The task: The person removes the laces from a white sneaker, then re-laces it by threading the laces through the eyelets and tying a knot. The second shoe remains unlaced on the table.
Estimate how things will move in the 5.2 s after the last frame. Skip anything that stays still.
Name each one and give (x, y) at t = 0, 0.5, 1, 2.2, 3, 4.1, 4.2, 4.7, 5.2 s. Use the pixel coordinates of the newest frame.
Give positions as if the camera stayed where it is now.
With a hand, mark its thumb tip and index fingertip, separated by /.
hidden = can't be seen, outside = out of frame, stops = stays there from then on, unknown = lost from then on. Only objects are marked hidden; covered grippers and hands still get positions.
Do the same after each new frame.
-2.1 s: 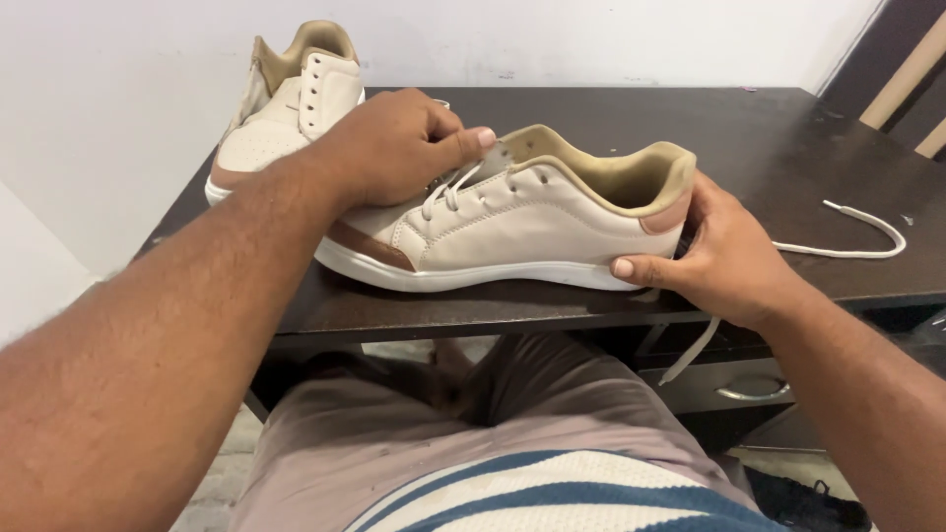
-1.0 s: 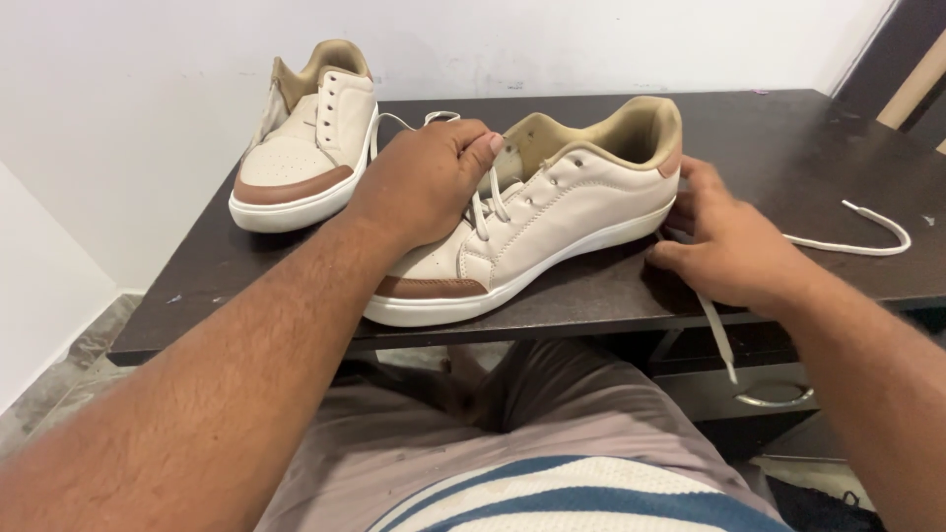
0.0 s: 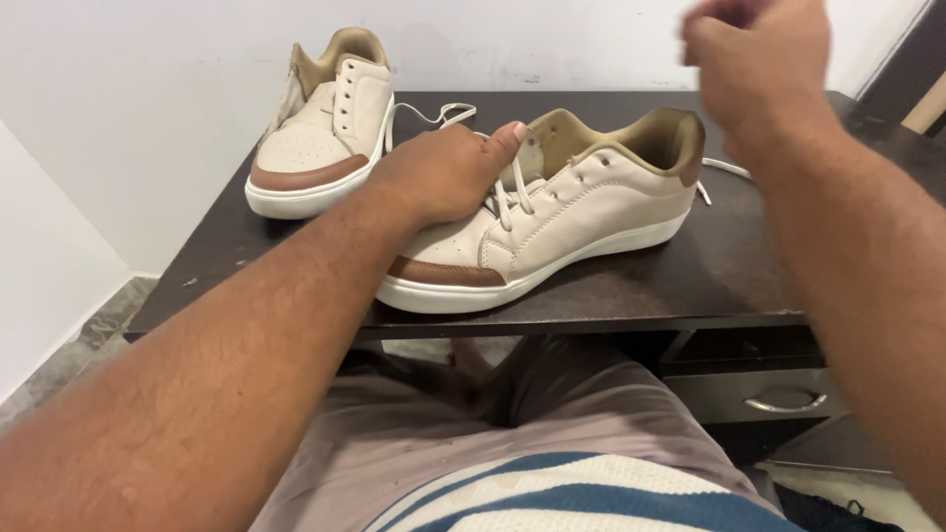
white sneaker with brown trim: (547, 219) (546, 229) (546, 224) (535, 234) (551, 221) (541, 225) (542, 224) (548, 213) (551, 215)
white shoelace: (511, 197) (512, 192) (538, 180) (517, 191) (537, 259) (533, 232) (538, 231) (559, 232) (558, 289)
left hand: (517, 126)/(480, 191) (504, 123)/(475, 195) (505, 121)/(478, 189) (498, 127)/(474, 194) (494, 131)/(474, 187) (506, 121)/(481, 190) stops
right hand: (692, 38)/(679, 33) (500, 152)/(531, 177) (565, 131)/(573, 150) (538, 156)/(543, 163) (581, 388)/(586, 384) (526, 154)/(536, 165) (542, 150)/(554, 162) (597, 245)/(616, 260) (658, 371)/(675, 385)

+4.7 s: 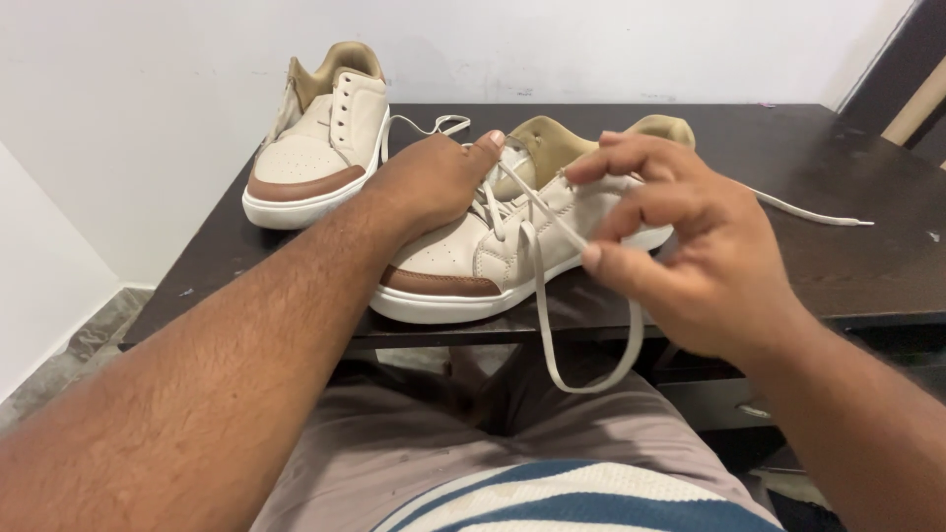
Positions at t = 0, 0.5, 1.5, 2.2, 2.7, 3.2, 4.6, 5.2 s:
white sneaker with brown trim: (540, 225) (542, 226) (545, 223) (543, 228) (547, 228) (582, 253) (598, 297) (598, 297)
white shoelace: (550, 244) (550, 300) (540, 281) (540, 281) (540, 281) (540, 281) (579, 183) (583, 184)
left hand: (494, 133)/(471, 196) (494, 135)/(469, 192) (500, 135)/(476, 198) (468, 119)/(455, 120) (450, 310)/(436, 188) (458, 238)/(425, 239) (507, 253)/(501, 252) (360, 159)/(354, 174)
right hand: (587, 257)/(605, 271) (648, 380)/(665, 394) (683, 148)/(698, 116) (695, 157)/(654, 169) (731, 142)/(667, 171) (684, 180)/(678, 204) (634, 211)/(635, 214) (758, 146)/(729, 179)

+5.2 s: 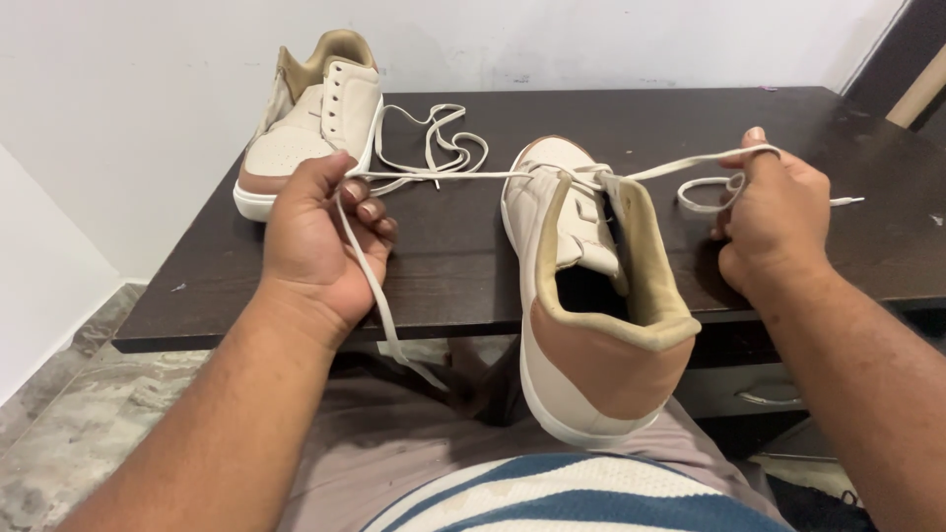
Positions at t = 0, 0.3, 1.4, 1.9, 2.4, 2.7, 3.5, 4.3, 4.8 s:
white sneaker with brown trim: (596, 291) (596, 291) (596, 291) (551, 292) (504, 262) (501, 257) (507, 256) stops
white shoelace: (576, 174) (575, 175) (571, 172) (592, 183) (583, 181) (586, 202) (583, 209) (583, 209) (583, 230)
left hand: (345, 153)/(339, 169) (310, 149)/(304, 140) (523, 202)/(485, 175) (523, 243)/(542, 195) (462, 215)/(468, 128) (461, 218)/(449, 136) (519, 164)/(519, 160) (497, 151)/(524, 142) (497, 158)/(514, 142)
right hand: (756, 129)/(727, 165) (759, 125)/(716, 161) (640, 195)/(657, 131) (691, 157)/(655, 189) (700, 150)/(677, 183) (694, 153)/(681, 178) (667, 167)/(664, 188) (577, 161)/(587, 158) (546, 185)/(558, 187)

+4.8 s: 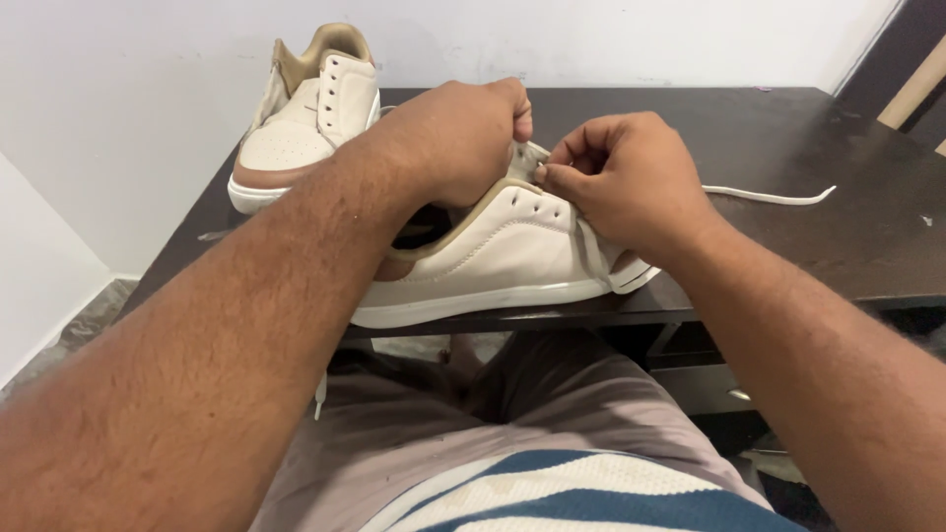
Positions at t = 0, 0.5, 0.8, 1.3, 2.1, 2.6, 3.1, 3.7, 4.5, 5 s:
white shoelace: (581, 222) (581, 204) (579, 198) (579, 216) (579, 176) (584, 191) (580, 215) (607, 223) (578, 244) (580, 235)
right hand: (544, 175)/(557, 177) (577, 177)/(575, 193) (603, 151)/(606, 168) (532, 174)/(547, 175) (610, 155)/(607, 161) (624, 91)/(604, 107) (529, 160)/(548, 172) (709, 293)/(713, 307) (532, 175)/(556, 189) (563, 168)/(571, 186)

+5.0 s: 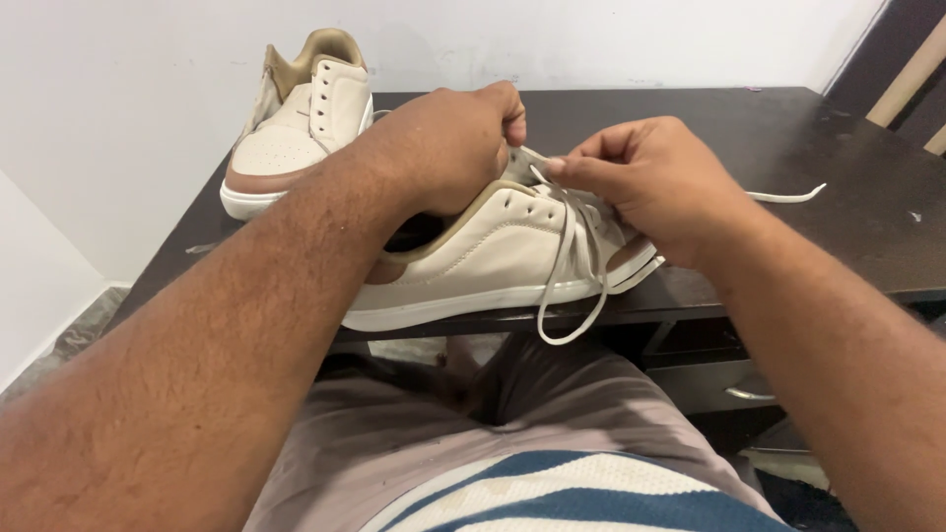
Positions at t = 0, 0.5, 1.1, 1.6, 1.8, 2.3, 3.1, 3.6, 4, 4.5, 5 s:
white shoelace: (576, 236) (583, 233) (593, 258) (572, 224) (567, 246) (598, 247) (598, 284) (642, 248) (559, 232) (568, 227) (581, 220)
right hand: (559, 171)/(567, 188) (555, 173)/(559, 189) (625, 315)/(633, 329) (581, 197)/(585, 214) (539, 195)/(563, 209) (584, 211)/(582, 231) (578, 274)/(609, 279) (628, 215)/(631, 246) (542, 360)/(502, 331) (571, 215)/(576, 222) (613, 169)/(617, 227)

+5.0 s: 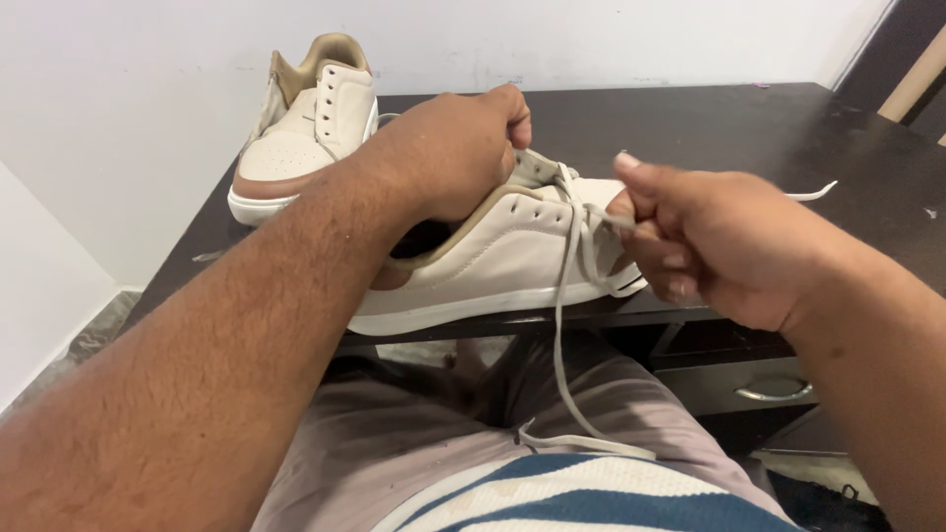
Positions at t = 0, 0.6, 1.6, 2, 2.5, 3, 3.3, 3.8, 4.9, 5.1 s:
white sneaker with brown trim: (507, 253) (510, 252) (504, 252) (501, 250) (502, 251) (504, 251) (502, 251) (503, 250) (576, 254) (607, 253)
white shoelace: (588, 222) (613, 201) (611, 204) (616, 228) (612, 247) (621, 235) (628, 251) (614, 275) stops
left hand: (508, 157)/(513, 141) (506, 155)/(515, 140) (507, 156)/(514, 138) (506, 153)/(513, 138) (504, 154)/(511, 141) (506, 156)/(516, 142) (513, 162)/(515, 143) (523, 172)/(516, 145) (547, 292)/(549, 243) (618, 389)/(599, 253)
right hand: (620, 170)/(625, 228) (813, 55)/(847, 108) (657, 195)/(669, 178) (661, 220)/(667, 237) (627, 354)/(621, 352) (642, 259)/(657, 254) (656, 284)/(679, 294) (653, 291)/(658, 282) (639, 199)/(613, 227) (686, 158)/(630, 222)

